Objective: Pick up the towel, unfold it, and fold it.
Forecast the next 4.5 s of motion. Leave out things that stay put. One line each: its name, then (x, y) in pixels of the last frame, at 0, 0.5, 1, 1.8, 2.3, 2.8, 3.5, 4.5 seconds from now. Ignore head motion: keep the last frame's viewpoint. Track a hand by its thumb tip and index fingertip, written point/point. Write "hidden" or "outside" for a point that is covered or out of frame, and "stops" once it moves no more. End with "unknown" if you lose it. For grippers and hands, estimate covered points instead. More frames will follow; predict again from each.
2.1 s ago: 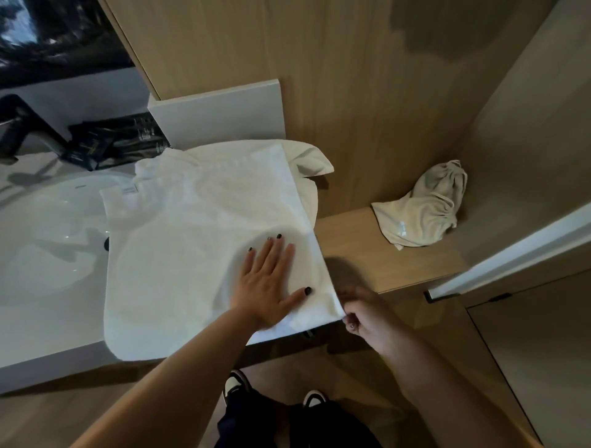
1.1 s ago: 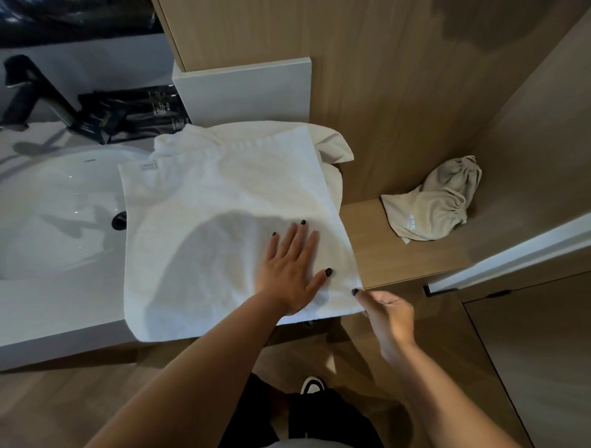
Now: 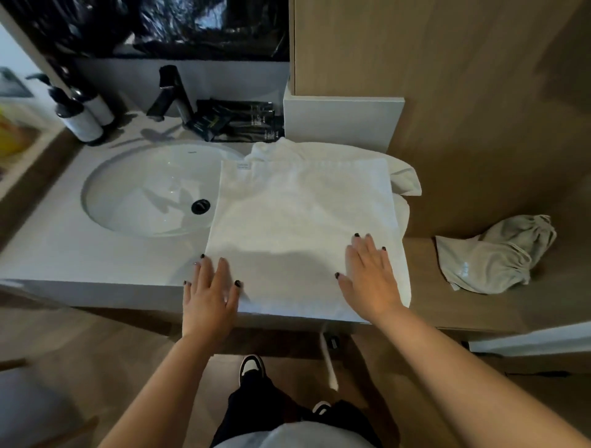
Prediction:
white towel: (305, 236) (305, 236) (304, 246) (299, 250) (288, 253) (291, 252) (318, 250) (313, 226)
left hand: (237, 283)/(222, 257) (237, 307)/(236, 308) (225, 319)/(230, 313) (197, 312)/(203, 309) (183, 293)/(177, 268) (169, 297)/(178, 299) (193, 296)/(196, 280) (206, 196)/(208, 212)
right hand: (341, 270)/(346, 244) (310, 330)/(298, 323) (256, 357)/(260, 349) (333, 320)/(338, 326) (396, 362)/(407, 344) (371, 349)/(370, 347) (452, 332)/(436, 310) (422, 181)/(418, 185)

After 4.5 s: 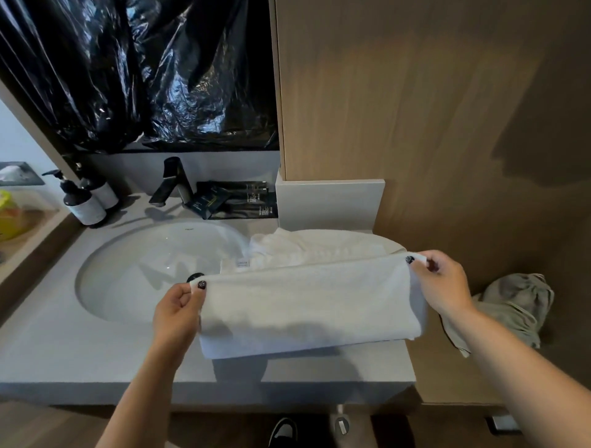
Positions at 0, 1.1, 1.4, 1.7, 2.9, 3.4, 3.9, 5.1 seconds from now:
white towel: (309, 307) (303, 296) (308, 316) (305, 382) (284, 342) stops
left hand: (201, 283)/(203, 298) (219, 261)/(224, 274) (193, 284)/(205, 287) (180, 332)/(186, 311) (255, 334)/(255, 305) (223, 345)/(210, 310) (240, 382)/(229, 336) (236, 408)/(256, 351)
right hand: (411, 258)/(408, 261) (386, 253)/(383, 253) (412, 274)/(409, 271) (407, 320)/(407, 319) (279, 334)/(286, 303) (330, 336)/(351, 302) (317, 394)/(313, 339) (343, 395)/(316, 350)

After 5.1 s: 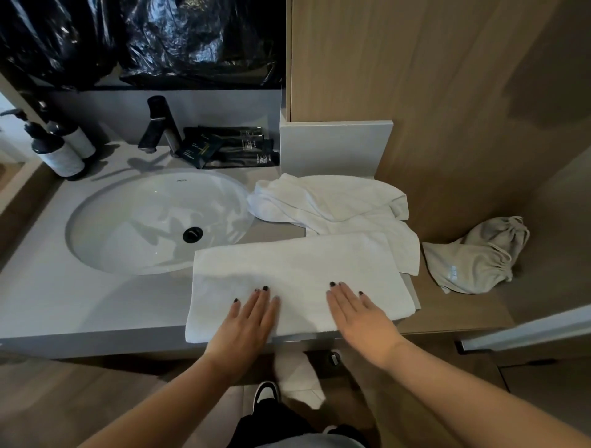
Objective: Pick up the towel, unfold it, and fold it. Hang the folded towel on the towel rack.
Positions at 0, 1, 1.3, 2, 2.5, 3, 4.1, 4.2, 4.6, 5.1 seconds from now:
white towel: (297, 283) (298, 266) (297, 261) (296, 261) (294, 258) (294, 258) (303, 256) (301, 258) (306, 247) (387, 237)
left hand: (258, 343)/(273, 292) (199, 266)/(194, 276) (204, 255)/(197, 261) (213, 248)/(204, 241) (287, 253)/(284, 233) (255, 258)/(242, 236) (268, 251)/(253, 227) (266, 254)/(249, 229) (274, 253)/(255, 217) (381, 188)/(373, 143)
right hand: (355, 325)/(330, 288) (392, 255)/(397, 262) (388, 243)/(394, 247) (379, 240)/(388, 244) (300, 262)/(295, 237) (331, 256)/(357, 227) (367, 241)/(379, 239) (366, 244)/(377, 242) (361, 227)/(372, 208) (441, 116)/(432, 78)

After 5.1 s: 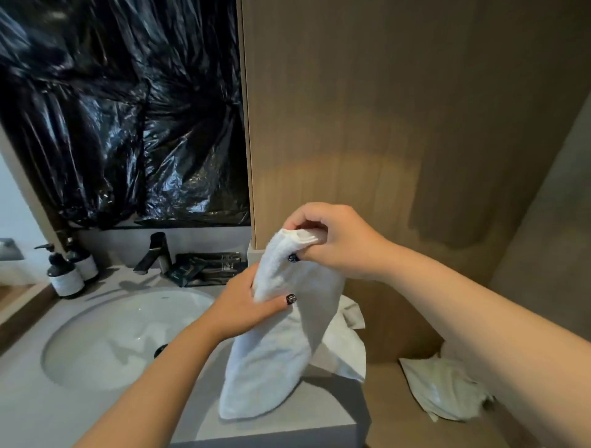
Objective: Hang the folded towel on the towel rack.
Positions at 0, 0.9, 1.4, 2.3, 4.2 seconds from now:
white towel: (282, 328) (449, 264) (452, 235) outside outside
left hand: (290, 296)/(284, 266) (424, 169)/(421, 180) (458, 123)/(450, 133) outside outside
right hand: (299, 253)/(284, 237) (454, 208)/(459, 163) (474, 164)/(455, 142) outside outside

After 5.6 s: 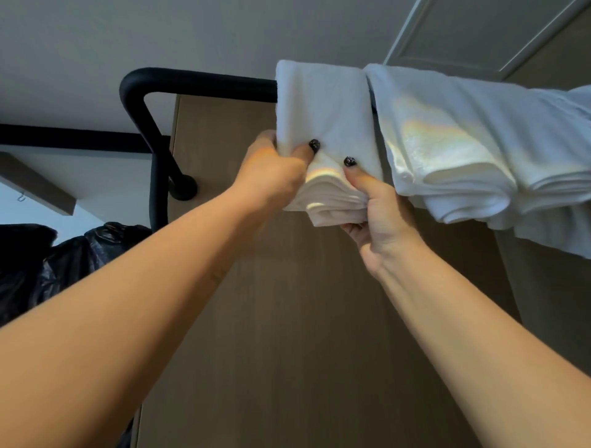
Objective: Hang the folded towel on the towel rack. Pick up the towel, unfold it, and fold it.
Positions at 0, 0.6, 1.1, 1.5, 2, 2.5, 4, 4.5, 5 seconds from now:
white towel: (328, 134) (327, 136) (332, 162) (332, 162) hidden hidden hidden hidden hidden
left hand: (313, 140)/(298, 139) (322, 181)/(312, 188) (264, 327)/(246, 287) outside outside outside unknown
right hand: (340, 166)/(335, 170) (352, 177)/(346, 187) (341, 308)/(331, 304) outside outside outside unknown

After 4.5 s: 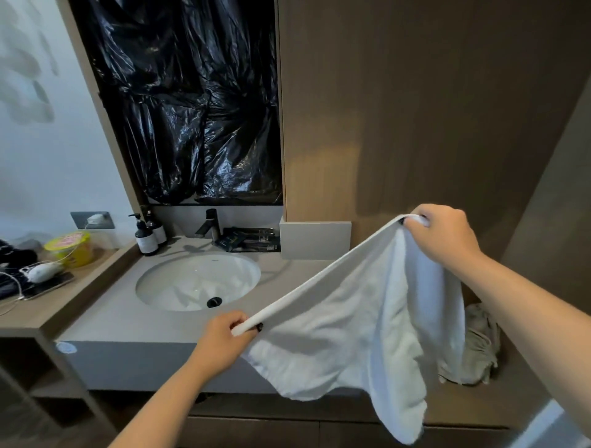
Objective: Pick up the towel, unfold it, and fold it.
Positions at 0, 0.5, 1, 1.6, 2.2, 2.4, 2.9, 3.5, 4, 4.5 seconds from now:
white towel: (360, 319) (266, 344) (168, 343) (213, 377) (291, 408) (288, 407) hidden (272, 394) (280, 396) (289, 397)
left hand: (256, 331)/(252, 335) (257, 252)/(259, 259) (260, 289)/(249, 298) (198, 276)/(206, 291) (331, 315)/(325, 322) (313, 300)/(306, 307) (309, 321)/(312, 305) (274, 313)/(275, 313) (285, 305)/(280, 316) (273, 325)/(264, 344)
right hand: (408, 218)/(412, 231) (362, 270)/(364, 279) (274, 291)/(278, 310) (316, 306)/(333, 329) (334, 274)/(360, 304) (338, 287)/(370, 313) (311, 280)/(343, 305) (335, 294)/(370, 313) (324, 304)/(354, 310) (357, 345)/(392, 337)

